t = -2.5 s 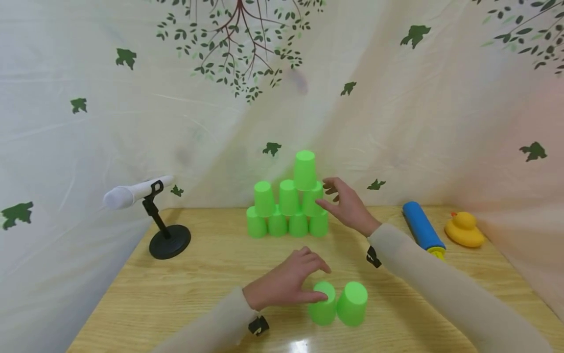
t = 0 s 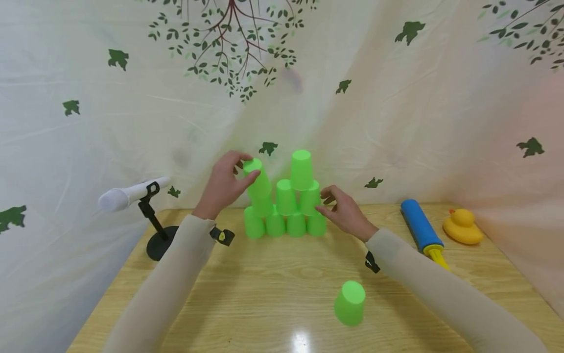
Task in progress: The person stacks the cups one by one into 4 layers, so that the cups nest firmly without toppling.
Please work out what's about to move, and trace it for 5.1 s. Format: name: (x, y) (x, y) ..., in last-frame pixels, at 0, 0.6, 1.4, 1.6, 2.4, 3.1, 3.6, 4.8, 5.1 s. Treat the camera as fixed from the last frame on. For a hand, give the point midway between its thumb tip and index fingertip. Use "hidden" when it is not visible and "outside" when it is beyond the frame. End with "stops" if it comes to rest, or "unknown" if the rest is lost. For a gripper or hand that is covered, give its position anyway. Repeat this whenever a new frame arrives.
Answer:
green plastic cup: (257, 179) (265, 173) (271, 171) stops
green plastic cup: (350, 303) (350, 303) (350, 303) (350, 303) (350, 303) (350, 303) (350, 303) (349, 303) (338, 288)
left hand: (256, 166) (266, 161) (272, 157) (272, 157) (266, 190) (334, 272) (351, 290) (352, 295) (339, 276)

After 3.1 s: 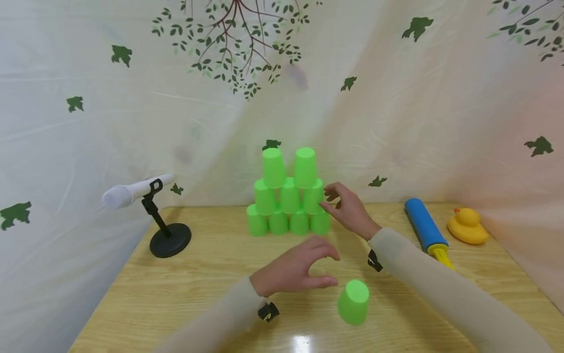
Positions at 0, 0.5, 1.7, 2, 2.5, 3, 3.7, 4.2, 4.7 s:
green plastic cup: (353, 302) (353, 302) (353, 302) (342, 287) (295, 209) (279, 141) (287, 133) stops
left hand: (338, 271) (355, 289) (356, 295) (343, 276) (291, 199) (277, 128) (288, 118) stops

